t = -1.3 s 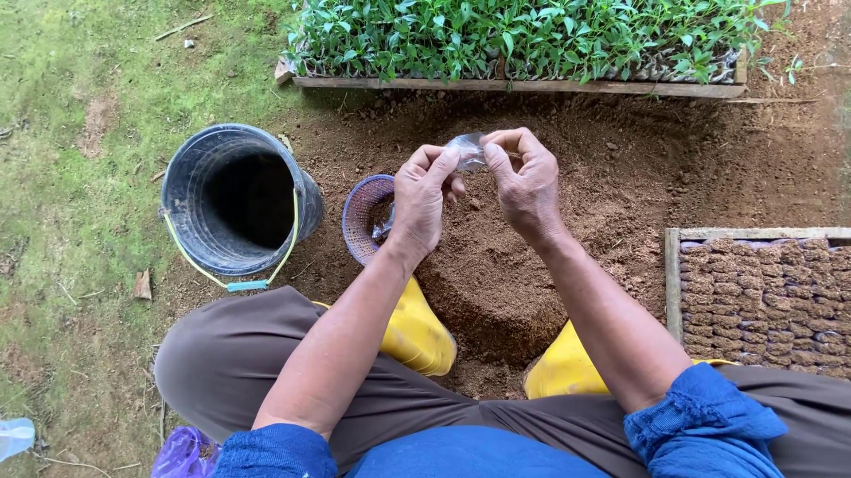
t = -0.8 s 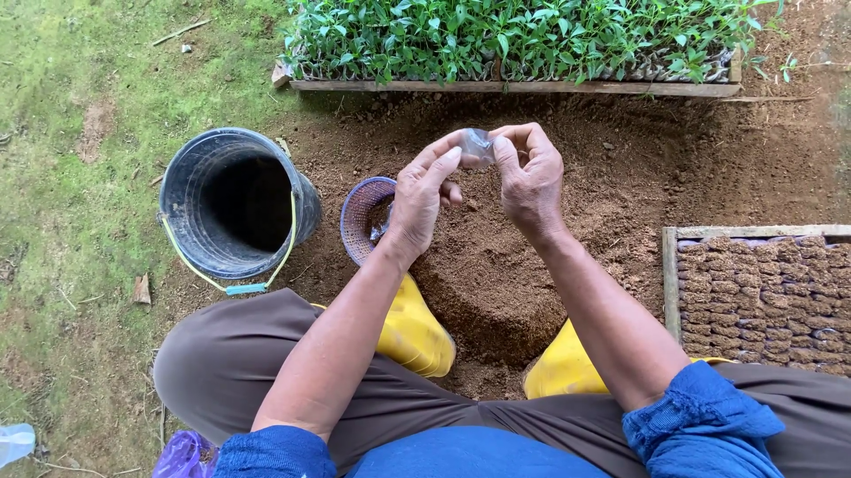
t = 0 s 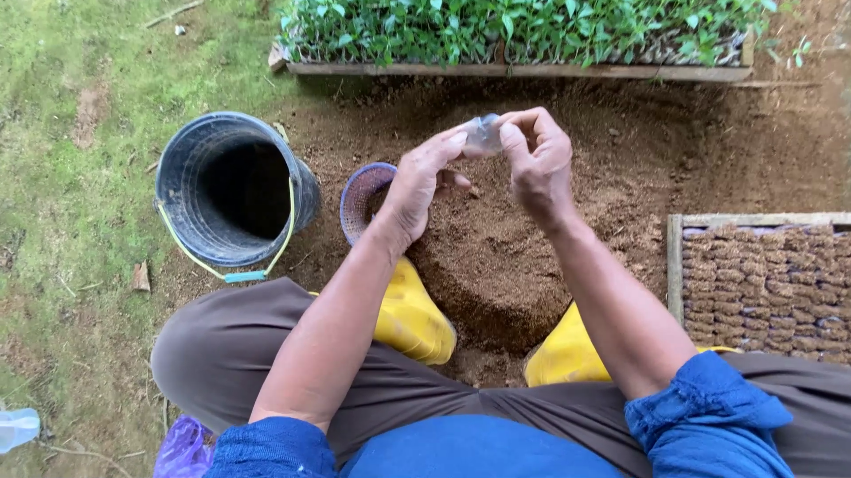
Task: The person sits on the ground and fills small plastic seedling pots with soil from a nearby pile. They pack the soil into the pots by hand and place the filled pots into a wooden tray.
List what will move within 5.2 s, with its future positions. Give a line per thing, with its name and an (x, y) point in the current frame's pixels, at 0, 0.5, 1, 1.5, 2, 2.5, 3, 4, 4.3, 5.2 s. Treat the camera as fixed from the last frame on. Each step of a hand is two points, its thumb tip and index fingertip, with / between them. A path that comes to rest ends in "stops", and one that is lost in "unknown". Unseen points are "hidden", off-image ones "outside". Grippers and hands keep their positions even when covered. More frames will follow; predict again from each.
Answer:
small clear plastic seedling pot: (481, 135) (484, 143) (467, 184) (474, 191) (473, 188) (468, 192) (451, 174) (479, 173) (480, 182) (467, 153)
left hand: (462, 136)/(471, 124) (489, 171)/(490, 147) (463, 206)/(468, 191) (467, 217)/(473, 197) (464, 210)/(466, 197) (457, 212)/(456, 196) (437, 194)/(453, 175) (452, 192)/(478, 179) (461, 197)/(483, 189) (437, 182)/(451, 136)
right hand: (504, 127)/(499, 130) (482, 238)/(501, 215) (509, 178)/(503, 188) (503, 113)/(486, 155) (502, 157)/(474, 171) (500, 192)/(474, 198) (505, 204)/(491, 193) (542, 106)/(527, 134) (512, 122)/(508, 145) (465, 170)/(459, 151)

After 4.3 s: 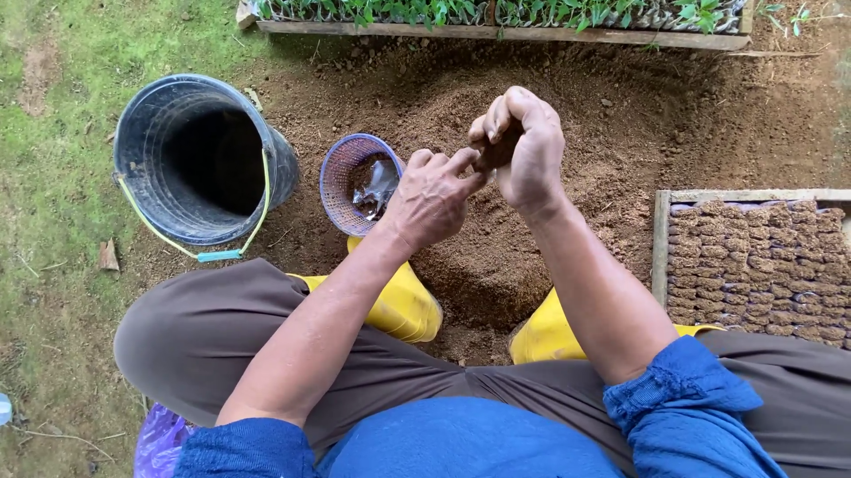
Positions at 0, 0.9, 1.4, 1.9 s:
small clear plastic seedling pot: (476, 165) (463, 134) (457, 146) (452, 142)
left hand: (456, 180)/(479, 172) (431, 165)/(446, 115) (472, 171)/(464, 129) (463, 169)/(462, 129)
right hand: (513, 100)/(508, 126) (460, 152)/(455, 131) (455, 159)/(448, 138) (502, 139)/(454, 131)

